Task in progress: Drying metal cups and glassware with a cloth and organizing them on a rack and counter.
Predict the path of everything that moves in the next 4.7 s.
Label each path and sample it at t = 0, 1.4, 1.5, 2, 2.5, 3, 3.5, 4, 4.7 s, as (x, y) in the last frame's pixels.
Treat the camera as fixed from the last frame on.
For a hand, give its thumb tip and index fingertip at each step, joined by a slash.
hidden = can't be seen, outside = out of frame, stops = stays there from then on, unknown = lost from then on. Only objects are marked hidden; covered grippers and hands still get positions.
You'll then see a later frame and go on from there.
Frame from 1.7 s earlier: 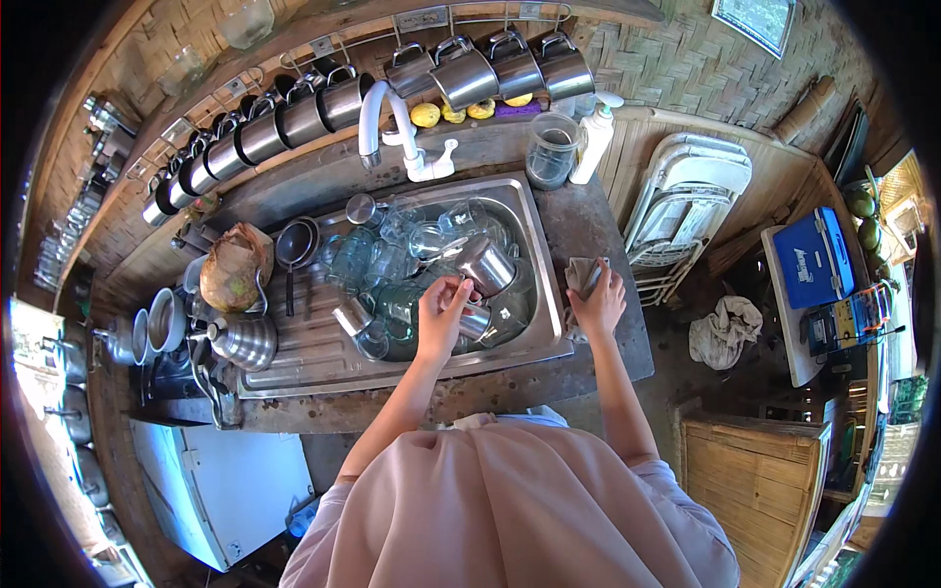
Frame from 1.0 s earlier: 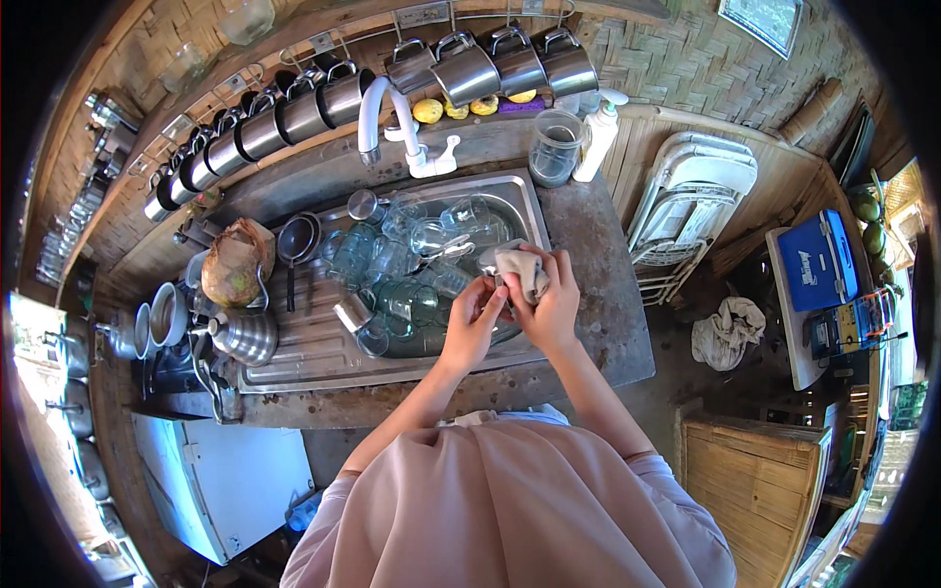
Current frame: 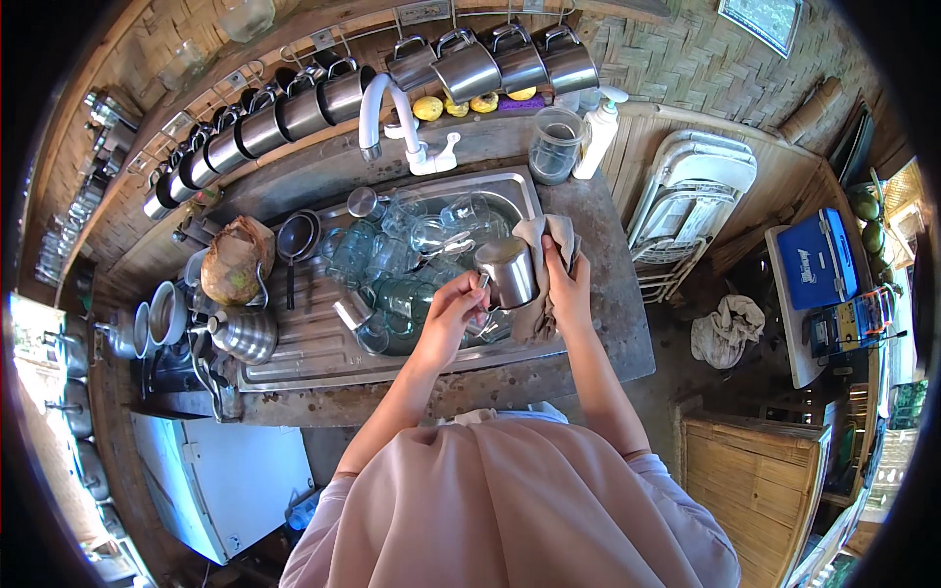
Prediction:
large steel mug: (507, 273) (482, 311) (494, 306) (535, 285) (530, 256) (494, 224) (412, 106) (407, 60) (417, 71)
grey-beige drying cloth: (544, 272) (518, 297) (534, 294) (587, 308) (584, 300) stops
left hand: (478, 289)/(477, 302) (473, 272)/(506, 273) (474, 268)/(508, 272) (504, 258)/(522, 270) (506, 255)/(507, 258) (471, 252)/(458, 223) (405, 145)/(359, 100) (389, 75)/(366, 46) (397, 113)/(370, 77)
right hand: (548, 240)/(542, 240) (509, 283)/(514, 269) (523, 280)/(530, 268) (587, 276)/(602, 272) (572, 272)/(560, 272) (541, 251)/(534, 255) (456, 137)/(458, 132) (429, 94)/(429, 95) (444, 140)/(442, 130)

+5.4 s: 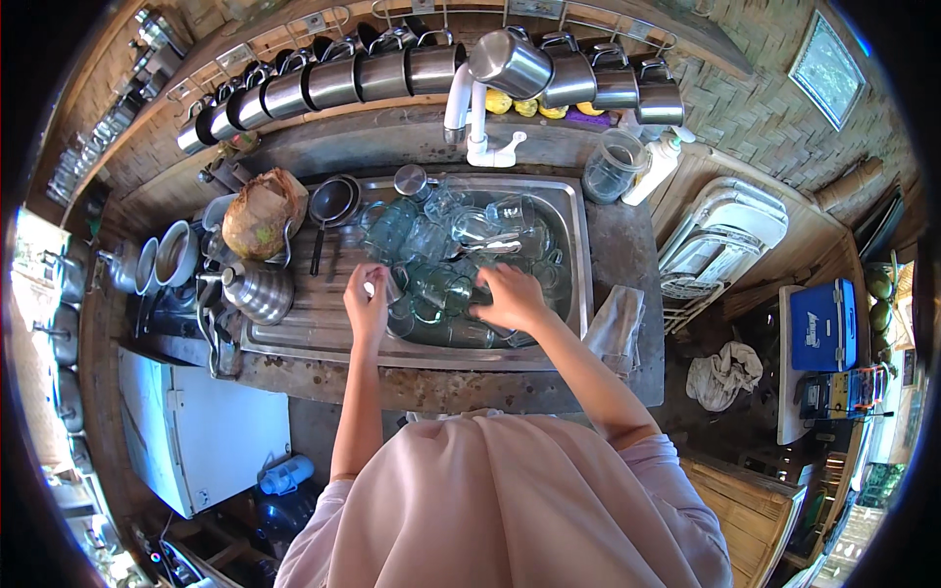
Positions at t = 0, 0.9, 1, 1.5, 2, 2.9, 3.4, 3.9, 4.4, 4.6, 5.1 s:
grey-beige drying cloth: (616, 329) (616, 329) (616, 329) (613, 320) (607, 294) (561, 269) (556, 271) (549, 310) (522, 330) (520, 337) (552, 288)
small steel mug: (484, 301) (508, 292) (505, 296) (508, 294) (524, 284) (529, 293) (521, 294) (527, 292) (506, 292) (515, 301) (533, 296)
left hand: (382, 272)/(384, 270) (489, 288)/(478, 259) (502, 293)/(489, 264) (504, 285)/(494, 266) (518, 291)/(501, 267) (514, 292)/(520, 307) (498, 289)/(505, 301) (470, 279)/(499, 276) (494, 285)/(517, 274) (489, 285)/(508, 280) (509, 280)/(521, 269)
right hand: (477, 305)/(482, 281) (495, 314)/(519, 253) (494, 322)/(519, 261) (608, 310)/(645, 305) (603, 297)/(622, 279) (559, 262)/(578, 250) (547, 272)/(570, 257) (572, 267)/(552, 263) (538, 281)/(525, 276) (531, 287)/(535, 278) (539, 296)/(566, 280)

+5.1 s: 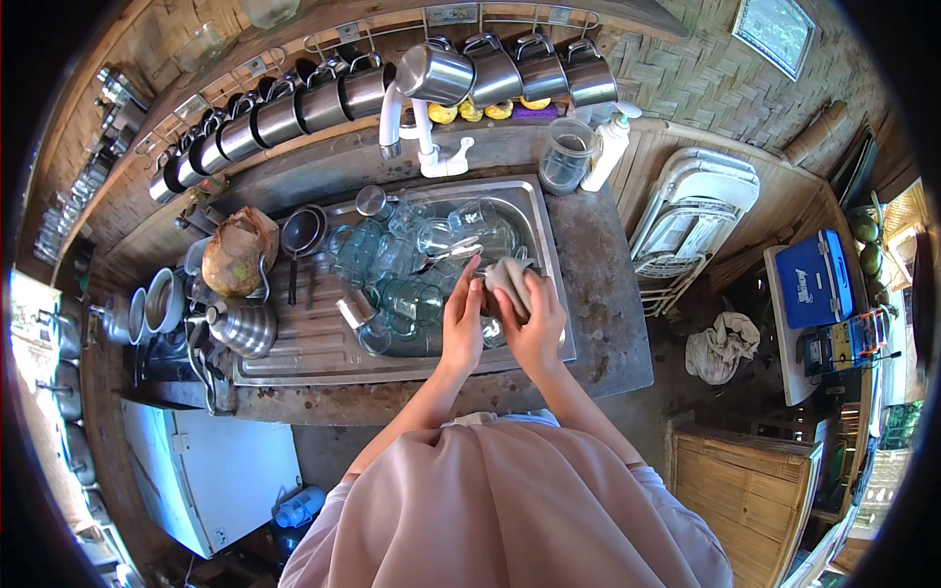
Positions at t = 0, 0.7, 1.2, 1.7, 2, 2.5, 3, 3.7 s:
grey-beige drying cloth: (509, 282) (587, 305) stops
small steel mug: (490, 293) (551, 305) (507, 296) (284, 302) (179, 270) (140, 206) (167, 174) (162, 186)
left hand: (471, 282)/(483, 270) (531, 287)/(531, 302) (490, 277)/(498, 281) (267, 285)/(277, 282) (194, 287)/(176, 270) (148, 220)/(140, 207) (170, 196)/(167, 189) (263, 233)/(274, 227)
right hand: (500, 293)/(524, 273) (589, 292)/(612, 287) (520, 292)/(542, 258) (310, 298)/(315, 251) (198, 266)/(211, 235) (154, 211)/(161, 215) (178, 190)/(182, 189) (320, 215)/(317, 204)

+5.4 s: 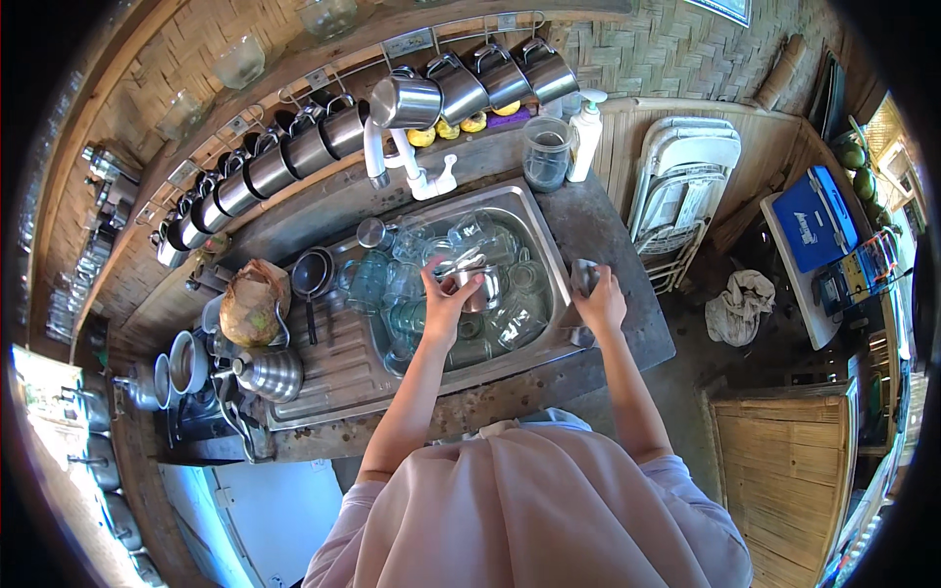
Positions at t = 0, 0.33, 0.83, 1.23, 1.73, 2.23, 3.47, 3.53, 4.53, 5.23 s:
grey-beige drying cloth: (584, 291) (524, 278) (477, 263) (485, 261) (469, 271) (501, 292) (507, 275) (511, 276) (545, 287) (583, 316)
small steel mug: (473, 287) (481, 278) (452, 280) (458, 280) (444, 277) (470, 300) (473, 303) (478, 306) (515, 281) (557, 293)
left hand: (478, 279)/(445, 259) (466, 269)/(454, 259) (443, 273)/(438, 265) (461, 277)/(444, 256) (464, 282)/(434, 255) (463, 311)/(450, 256) (471, 311)/(468, 283) (475, 315)/(471, 285) (531, 287)/(505, 272) (566, 316)/(547, 268)
right hand: (574, 292)/(601, 267) (528, 271)/(527, 236) (473, 259)/(479, 221) (485, 262)/(483, 232) (476, 282)/(473, 244) (509, 266)/(492, 265) (503, 272)/(494, 268) (506, 274)/(499, 270) (542, 286)/(548, 269) (576, 282)/(590, 273)

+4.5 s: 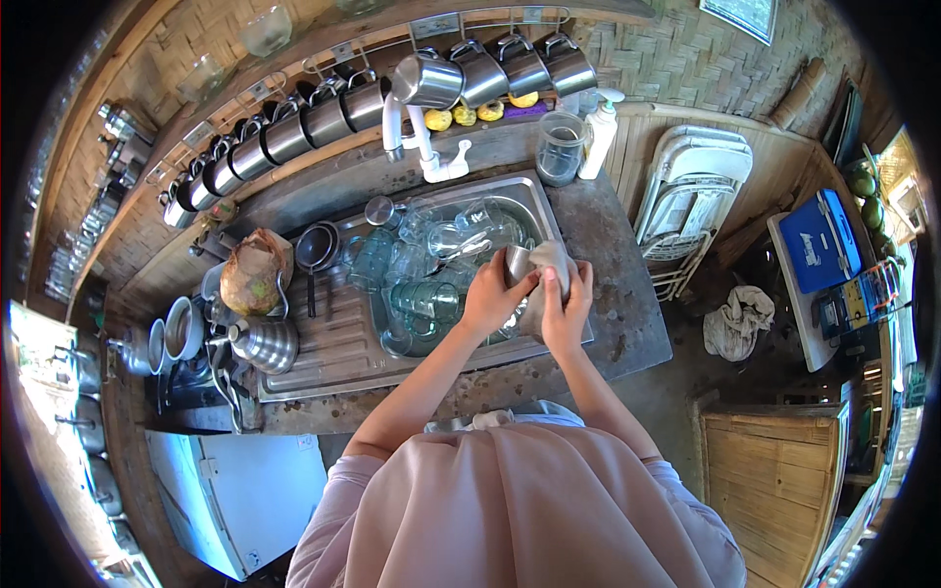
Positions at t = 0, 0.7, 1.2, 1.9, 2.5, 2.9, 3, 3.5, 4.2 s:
grey-beige drying cloth: (548, 275) (586, 308) stops
small steel mug: (519, 266) (560, 282) (459, 240) (158, 295) (141, 236) (160, 225) stops
left hand: (534, 274)/(509, 258) (567, 307)/(551, 257) (467, 273)/(435, 223) (184, 295)/(173, 288) (156, 235)/(154, 231) (172, 233)/(172, 228) (174, 236)/(174, 231) (208, 248)/(211, 245) (354, 261)/(349, 261)
right hand: (546, 273)/(553, 258) (580, 275)/(594, 267) (478, 250)/(496, 221) (193, 286)/(195, 248) (165, 230)/(175, 232) (186, 229)/(194, 225) (189, 233)/(196, 223) (231, 239)/(229, 228) (394, 273)/(395, 261)

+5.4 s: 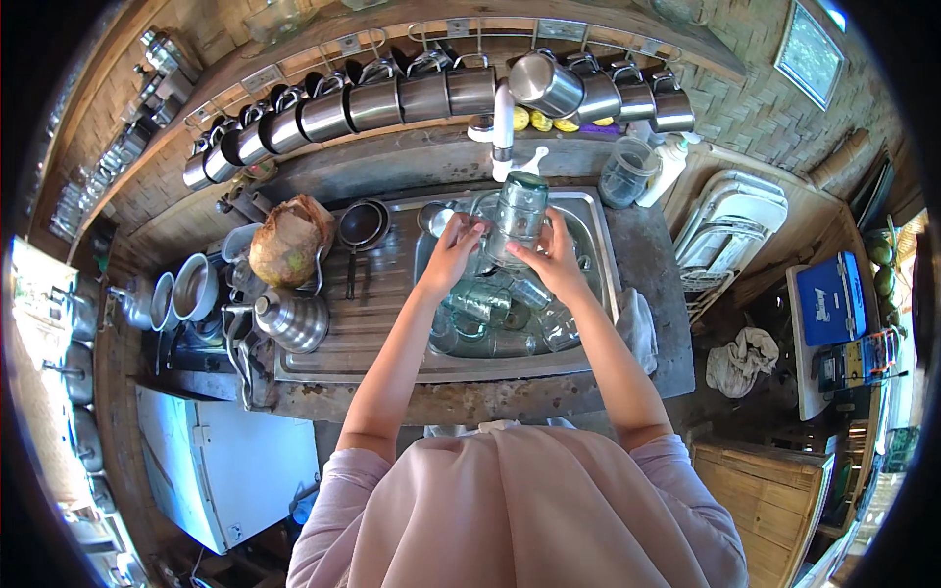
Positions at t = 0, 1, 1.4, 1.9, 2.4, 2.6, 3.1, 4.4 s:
grey-beige drying cloth: (637, 329) (627, 312) (581, 275) (557, 266) (601, 259) (601, 273) (584, 288) (579, 288)
large greenish glass mug: (519, 216) (550, 262) (560, 269) (558, 253) (567, 274) (563, 284) (535, 292) (536, 291)
left hand: (475, 223)/(476, 223) (509, 253)/(513, 268) (533, 277)/(543, 274) (550, 289)/(545, 268) (543, 285)/(544, 283) (519, 283)/(526, 282) (478, 267)/(504, 267) (505, 269)/(544, 275)
right hand: (509, 249)/(536, 211) (625, 323)/(639, 293) (582, 293)/(593, 253) (572, 272)/(578, 238) (608, 228)/(594, 212) (609, 232)/(583, 223) (595, 243)/(570, 236) (575, 298)/(578, 252)

